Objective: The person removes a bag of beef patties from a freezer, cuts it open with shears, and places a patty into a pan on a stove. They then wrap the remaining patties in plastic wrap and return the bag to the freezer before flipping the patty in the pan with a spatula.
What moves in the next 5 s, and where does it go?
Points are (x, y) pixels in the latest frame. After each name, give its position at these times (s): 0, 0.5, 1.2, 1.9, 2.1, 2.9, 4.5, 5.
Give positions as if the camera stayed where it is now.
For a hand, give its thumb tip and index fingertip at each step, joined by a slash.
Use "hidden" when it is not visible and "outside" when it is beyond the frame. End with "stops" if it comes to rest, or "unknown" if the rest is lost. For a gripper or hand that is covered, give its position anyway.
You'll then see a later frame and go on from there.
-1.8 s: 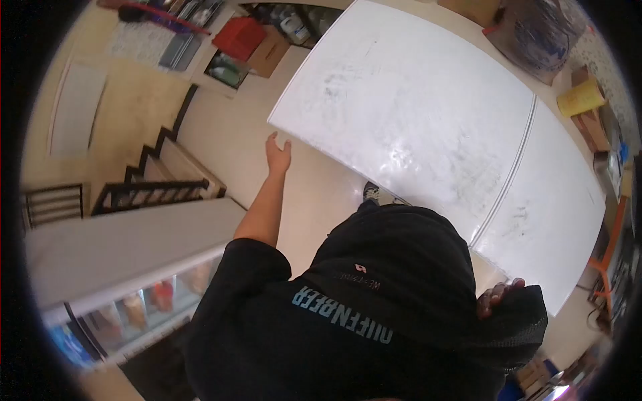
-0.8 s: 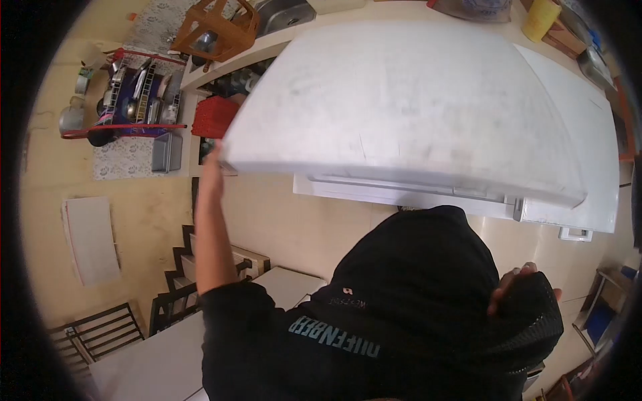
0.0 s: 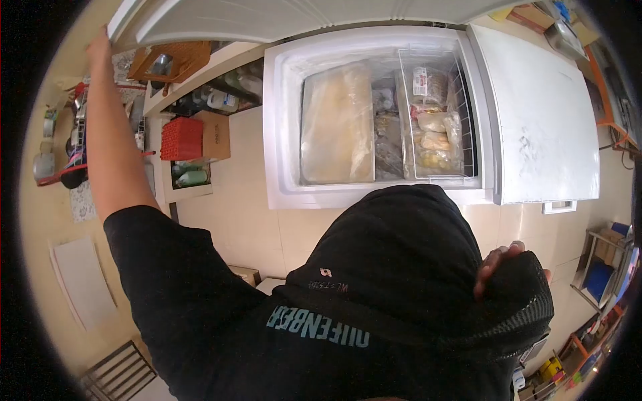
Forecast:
large white freezer lid: (301, 14) (288, 13) (437, 22) stops
long clear plastic strip: hidden hidden hidden hidden hidden (432, 95) hidden (570, 108)
left hand: (104, 24)/(105, 32) (108, 5)/(110, 9) (418, 118)/(430, 122) (516, 183)/(525, 185) (493, 200)/(498, 209) (479, 151)/(507, 150) unknown
right hand: (552, 267)/(510, 242) (558, 245)/(507, 217) (566, 220)/(525, 195) (456, 94)/(448, 93) (427, 98)/(421, 84) (428, 86)/(425, 83) unknown

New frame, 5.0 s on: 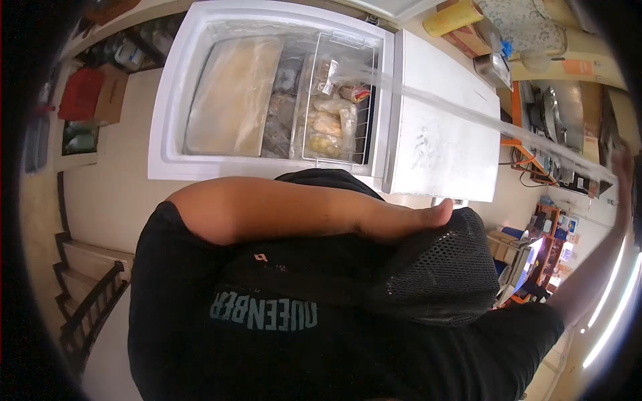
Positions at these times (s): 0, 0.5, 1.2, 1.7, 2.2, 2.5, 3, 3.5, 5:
long clear plastic strip: (481, 118) (554, 151) hidden hidden hidden hidden hidden hidden hidden
clear bag of beef patties: (325, 76) (325, 76) (331, 79) (337, 83) (433, 68) (452, 113) (466, 127) stops
left hand: (455, 198)/(456, 250) (441, 165)/(444, 210) (386, 157)/(404, 170) (400, 150)/(416, 161) (453, 154)/(458, 174) (486, 183)/(473, 204) (483, 208)/(474, 232) (459, 259)/(454, 243) (452, 165)/(448, 160)
right hand: (614, 148)/(616, 140) (608, 103)/(618, 103) (337, 72)/(321, 54) (343, 74)/(337, 71) (465, 79)/(461, 82) (462, 132)/(458, 135) (452, 161)/(462, 157) (469, 231)/(424, 216) (481, 186)/(477, 182)

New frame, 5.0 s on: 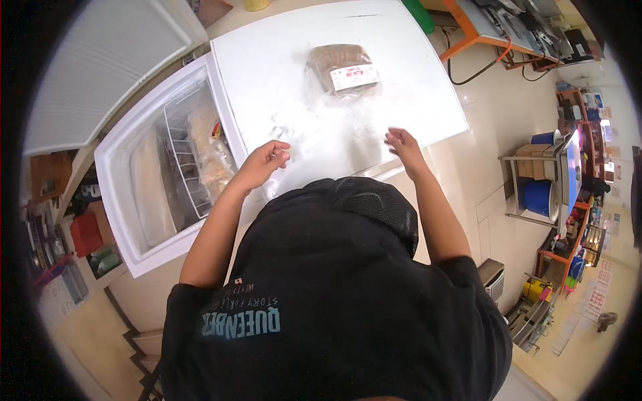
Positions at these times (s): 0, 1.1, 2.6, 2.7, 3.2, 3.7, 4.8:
clear bag of beef patties: (341, 70) (346, 59) (319, 123) (321, 128) (328, 141) (486, 176) (543, 139)
left hand: (286, 150)/(288, 144) (318, 55)/(315, 65) (289, 109)/(286, 116) (288, 113)/(285, 121) (296, 118)/(296, 133) (512, 133)/(490, 137) (555, 138)/(549, 134)
right hand: (388, 133)/(390, 127) (395, 69)/(400, 79) (353, 104)/(353, 103) (357, 103)/(357, 102) (374, 122)/(373, 116) (542, 194)/(537, 197) (518, 219)/(513, 219)

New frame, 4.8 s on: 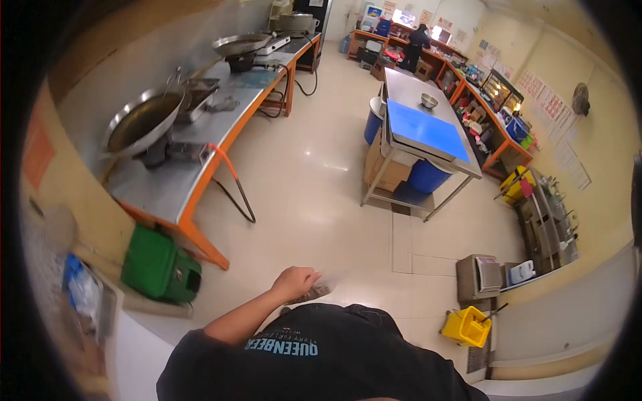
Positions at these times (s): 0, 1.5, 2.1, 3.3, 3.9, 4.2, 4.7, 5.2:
clear bag of beef patties: (315, 289) (284, 99) (309, 56) (299, 40) (297, 27) (297, 33) (299, 31) (302, 30)
metal kitchen shears: (269, 66) (269, 66) (269, 66) (276, 64) (298, 35) stops
left hand: (321, 276)/(310, 283) (286, 93)/(282, 99) (306, 51)/(305, 55) (299, 39)/(301, 41) (297, 26)/(296, 27) (296, 31)/(295, 32) (299, 29)/(297, 29) (300, 27)/(299, 28)
right hand: (411, 328)/(407, 329) (350, 87)/(343, 95) (321, 49)/(320, 53) (283, 51)/(280, 52) (303, 29)/(298, 29) stops

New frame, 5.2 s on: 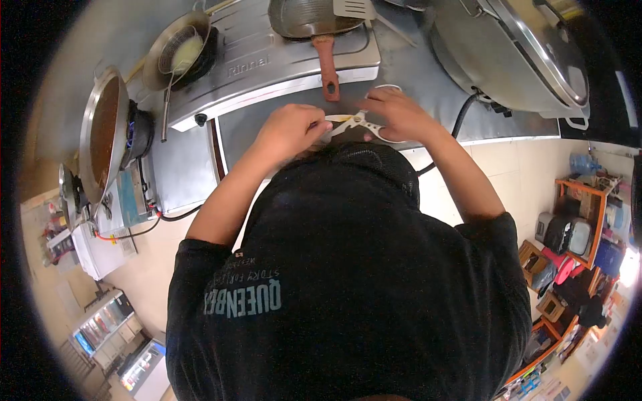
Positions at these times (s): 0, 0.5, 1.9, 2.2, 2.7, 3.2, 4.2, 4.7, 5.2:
clear bag of beef patties: (316, 147) (307, 154) (278, 176) (309, 146) (311, 141) (303, 134) (309, 120) (307, 119) (302, 119)
metal kitchen shears: (357, 119) (358, 124) (290, 154) (386, 127) (383, 121) stops
small clear plastic offcut: hidden hidden (295, 113) (245, 155) hidden hidden hidden hidden hidden
left hand: (329, 123)/(318, 122) (337, 129)/(324, 125) (302, 74)/(295, 86) (260, 152)/(259, 130) (290, 158)/(293, 138) (282, 154)/(284, 141) (275, 138)/(280, 128) (276, 141)/(280, 129) (275, 146)/(276, 132)
right hand: (372, 130)/(362, 104) (380, 127)/(356, 107) (300, 163)/(284, 141) (379, 144)/(375, 114) (338, 78)/(342, 73) (320, 57)/(323, 58) (288, 137)/(291, 130) (296, 140)/(289, 132) (287, 146)/(284, 137)

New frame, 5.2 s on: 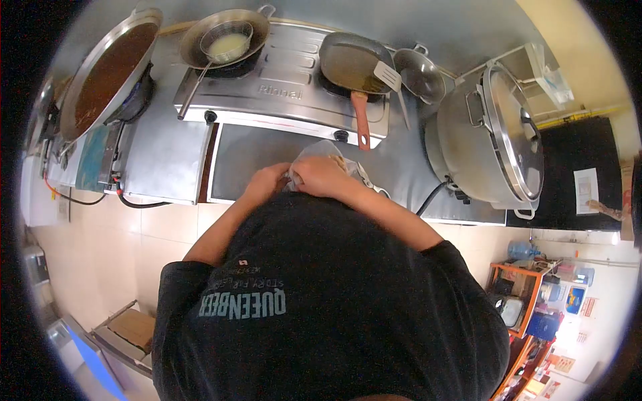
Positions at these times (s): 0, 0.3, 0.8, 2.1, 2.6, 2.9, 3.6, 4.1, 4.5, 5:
clear bag of beef patties: (323, 162) (321, 165) (306, 181) (319, 164) stops
round beef patty: hidden (293, 179) (306, 167) (365, 60) (365, 60) (365, 60) (365, 60) (339, 64) (341, 66) (360, 52)
slotted spatula: (392, 81) (392, 81) (392, 81) (392, 81) (392, 81) (392, 81) (403, 65) (386, 58) (359, 64) (377, 52)
right hand: (299, 180)/(299, 172) (294, 182)/(300, 176) (317, 156)/(322, 154) (363, 137)/(361, 147) (340, 137)/(347, 141) (387, 127)/(393, 126) (418, 102)/(421, 97) (412, 84)/(413, 80) (391, 94)/(391, 86) (407, 79)/(401, 63)

